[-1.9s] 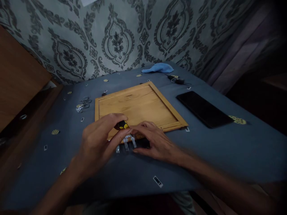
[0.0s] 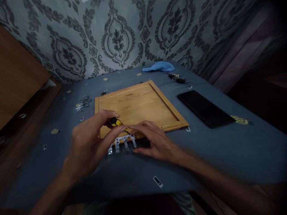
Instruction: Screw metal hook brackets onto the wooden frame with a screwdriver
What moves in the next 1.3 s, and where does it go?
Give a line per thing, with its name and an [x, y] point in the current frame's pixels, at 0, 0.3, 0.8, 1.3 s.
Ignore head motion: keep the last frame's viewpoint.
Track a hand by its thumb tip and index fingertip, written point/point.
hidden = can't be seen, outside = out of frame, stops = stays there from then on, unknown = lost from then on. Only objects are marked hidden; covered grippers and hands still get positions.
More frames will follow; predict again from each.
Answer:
yellow and black screwdriver: [119, 124] [103, 119] [111, 118] [110, 117]
left hand: [121, 124]/[119, 118] [104, 116]/[101, 110] [108, 116]/[102, 115] [95, 108]/[94, 106]
right hand: [133, 150]/[127, 128] [138, 150]/[131, 138] unknown

